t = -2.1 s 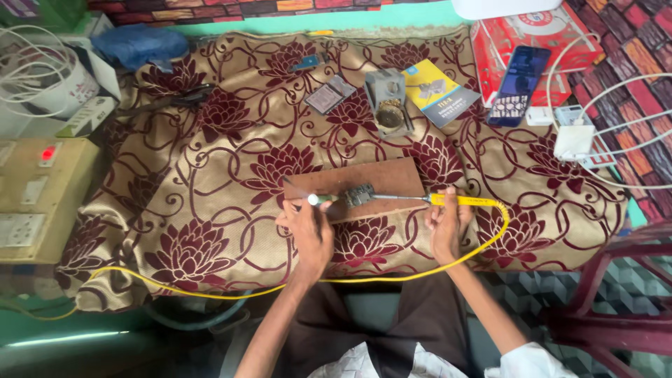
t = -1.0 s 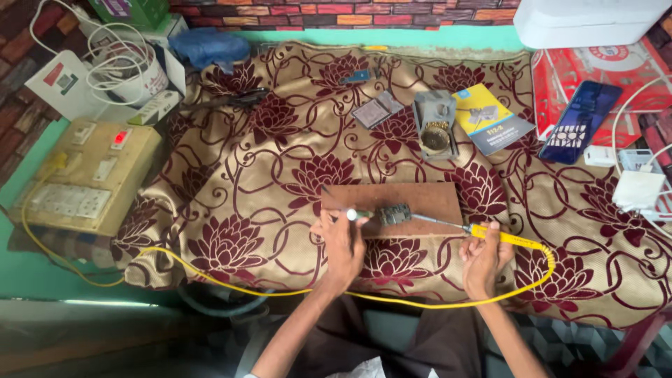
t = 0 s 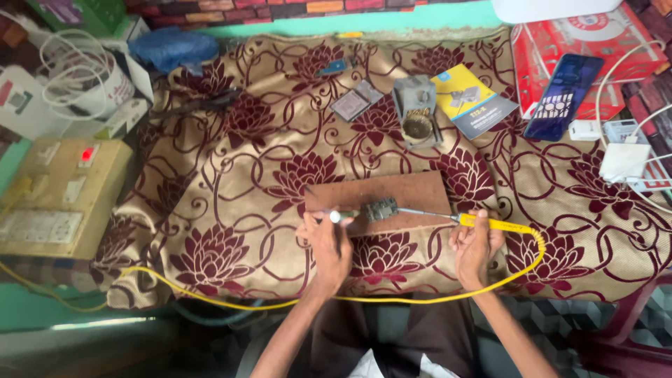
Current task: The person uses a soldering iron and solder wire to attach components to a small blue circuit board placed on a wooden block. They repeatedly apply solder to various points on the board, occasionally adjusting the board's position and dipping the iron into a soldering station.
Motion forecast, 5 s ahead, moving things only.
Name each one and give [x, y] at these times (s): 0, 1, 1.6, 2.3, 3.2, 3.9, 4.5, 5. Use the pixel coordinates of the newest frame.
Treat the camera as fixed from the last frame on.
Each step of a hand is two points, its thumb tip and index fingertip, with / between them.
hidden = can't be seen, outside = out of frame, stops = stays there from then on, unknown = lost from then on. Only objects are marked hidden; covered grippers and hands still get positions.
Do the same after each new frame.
yellow soldering iron: [467, 219] [457, 218] [463, 208] [459, 210] [457, 210] [460, 213] [461, 215] [484, 170]
green and white screwdriver: [345, 215] [347, 217] [347, 206] [352, 201] [339, 205] stops
left hand: [341, 225]/[343, 209] [339, 228]/[346, 215] [340, 216]/[346, 203] [348, 210]/[356, 199] [340, 207]/[345, 199] [346, 212]/[345, 205] [343, 218]/[343, 204] [342, 216]/[337, 204]
right hand: [484, 213]/[472, 215] [472, 214]/[461, 215] [479, 204]/[468, 203] [474, 202]/[466, 208] [469, 204]/[463, 210] [476, 207]/[467, 211] [476, 211]/[471, 214] [494, 172]/[491, 165]

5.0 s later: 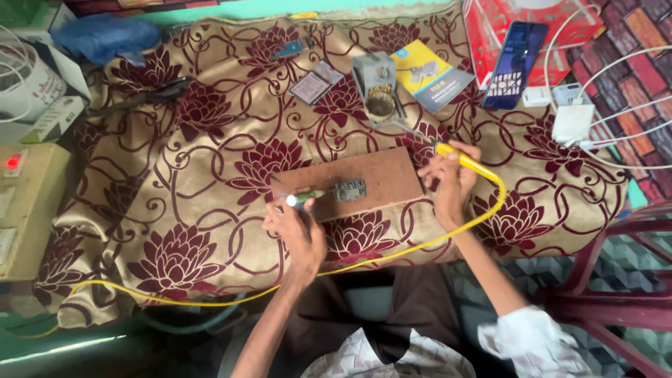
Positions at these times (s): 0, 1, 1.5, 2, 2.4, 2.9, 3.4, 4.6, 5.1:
yellow soldering iron: [444, 150] [421, 120] [440, 183] [427, 192] [420, 198] [413, 203] [418, 200] [386, 149] [386, 169]
left hand: [308, 208]/[302, 196] [315, 203]/[311, 194] [314, 208]/[310, 196] [307, 213]/[303, 199] [306, 215]/[306, 202] [307, 214]/[310, 196] [309, 213]/[313, 200] [315, 215]/[316, 199] [315, 212]/[319, 203]
right hand: [454, 151]/[451, 144] [428, 123]/[427, 114] [462, 183]/[445, 179] [447, 184]/[433, 187] [434, 199]/[426, 194] [424, 204]/[418, 197] [432, 196]/[423, 196] [367, 154]/[384, 146] [382, 162]/[397, 172]

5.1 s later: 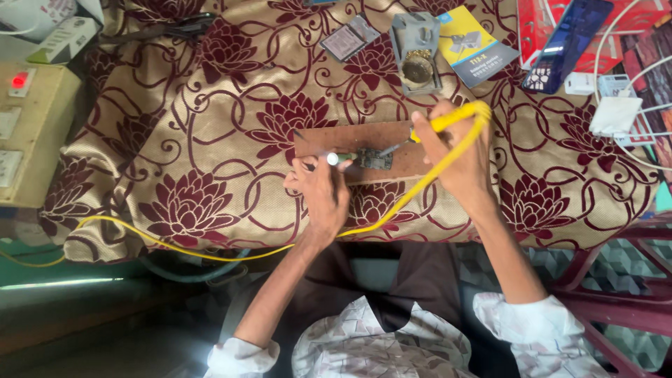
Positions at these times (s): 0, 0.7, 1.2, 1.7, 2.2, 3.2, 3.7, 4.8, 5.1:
yellow soldering iron: [422, 132] [437, 189] [440, 180] [438, 142] [428, 111] [398, 111] [393, 119] [457, 179] [479, 124]
green and white screwdriver: [343, 158] [330, 159] [330, 157] [333, 145] [339, 153] stops
left hand: [337, 172]/[344, 162] [329, 171]/[323, 162] [324, 169]/[332, 154] [307, 165]/[335, 147] [440, 116]/[452, 102] [407, 104]/[404, 90] [387, 123]/[403, 99] [443, 241]/[460, 226] [345, 185]/[323, 164]
right hand: [420, 124]/[433, 137] [445, 187]/[443, 186] [447, 172]/[451, 185] [423, 135]/[439, 146] [429, 147]/[434, 111] [500, 105]/[553, 70] [508, 108]/[569, 88] [470, 196]/[480, 185] [489, 139]/[495, 128]

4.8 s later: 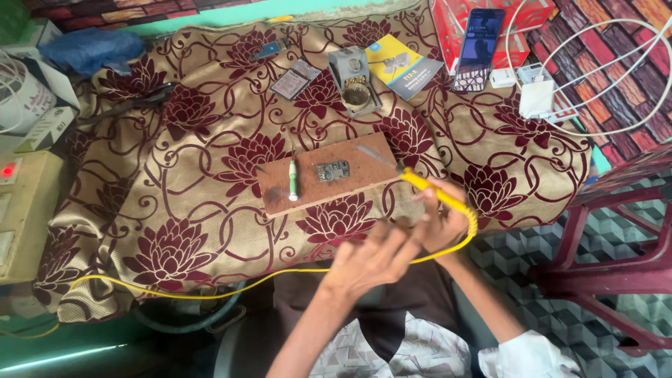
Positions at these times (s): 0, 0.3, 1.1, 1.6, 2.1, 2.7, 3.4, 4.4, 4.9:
yellow soldering iron: [412, 178] [419, 127] [401, 107] [432, 139] [436, 148] [433, 150] [433, 147] [414, 160] [411, 165]
green and white screwdriver: [293, 177] [293, 177] [294, 175] [294, 172] [294, 169] [292, 168] [290, 167] [280, 172] [296, 155]
left hand: [404, 235]/[413, 218] [316, 206]/[293, 190] [308, 198]/[287, 183] [328, 192]/[315, 164] [339, 190]/[328, 163] [341, 182]/[332, 153] [327, 179]/[319, 166] [270, 181]/[266, 177] [281, 153]/[291, 148]
right hand: [426, 191]/[432, 180] [431, 139]/[434, 128] [414, 109]/[412, 102] [468, 151]/[448, 139] [459, 162]/[450, 148] [454, 162]/[447, 148] [451, 164]/[446, 148] [440, 158]/[426, 155] [436, 162]/[424, 160]

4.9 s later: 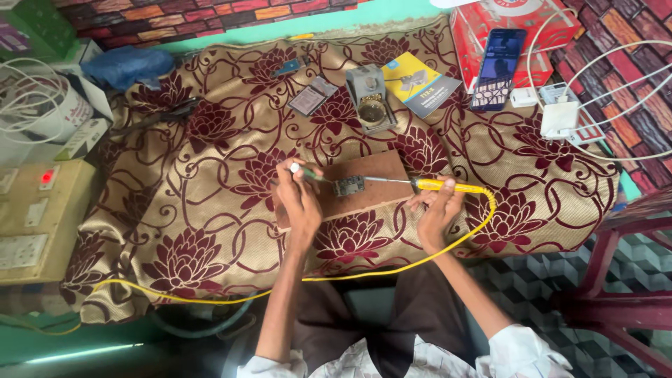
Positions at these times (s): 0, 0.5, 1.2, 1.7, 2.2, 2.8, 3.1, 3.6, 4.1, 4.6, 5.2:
yellow soldering iron: [425, 184] [421, 189] [425, 192] [423, 194] [400, 178] [384, 161] [373, 157] [343, 155] [338, 151] [340, 156] [371, 189]
green and white screwdriver: [308, 174] [308, 175] [302, 180] [309, 187] [309, 186] [305, 165] [278, 162] stops
left hand: [294, 169]/[305, 164] [297, 170]/[306, 168] [290, 176]/[298, 168] [303, 186]/[307, 178] [302, 181]/[311, 180] [309, 207]/[315, 183] [367, 164]/[362, 124] [341, 148]/[346, 141] [334, 147]/[339, 141] [339, 150]/[342, 145] [369, 225]/[373, 208]
right hand: [451, 182]/[439, 178] [445, 184]/[434, 183] [450, 187]/[438, 185] [444, 186]/[435, 187] [411, 167]/[413, 178] [375, 151]/[385, 163] [364, 168]/[377, 162] [461, 128]/[504, 100] [461, 114]/[511, 74] [496, 122]/[560, 115] [464, 183]/[481, 174]

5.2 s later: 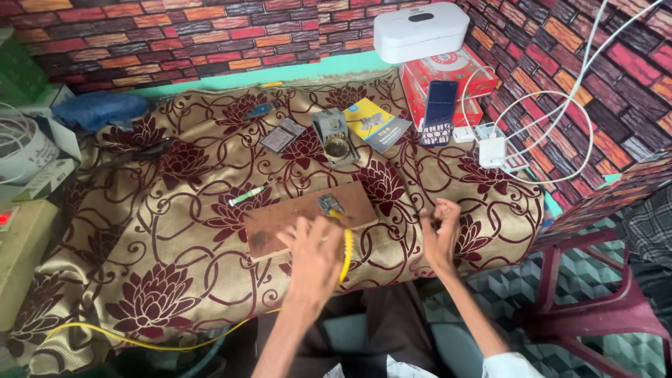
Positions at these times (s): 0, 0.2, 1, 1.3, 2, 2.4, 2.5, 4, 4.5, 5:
yellow soldering iron: [337, 217] [355, 232] [422, 193] [399, 208] [401, 206] [403, 206] [403, 207] [387, 215] [386, 217] [401, 197]
small blue circuit board: [330, 205] [330, 205] [330, 205] [331, 212] [327, 225] [329, 226] hidden [322, 210] [314, 218] [315, 217]
left hand: [337, 251]/[340, 235] [359, 264]/[368, 251] [292, 248]/[319, 210] [299, 225]/[322, 200] [332, 245]/[309, 203] [326, 248]/[320, 196] [326, 250]/[326, 196] [280, 222]/[287, 202] [311, 231]/[301, 213] [244, 201]/[246, 191]
right hand: [422, 211]/[435, 202] [406, 236]/[423, 219] [423, 210]/[424, 197] [403, 223]/[396, 212] [403, 224]/[398, 210] [403, 222]/[399, 210] [403, 224]/[398, 212] [385, 232]/[382, 219] [387, 235]/[383, 220] [403, 214]/[401, 198]

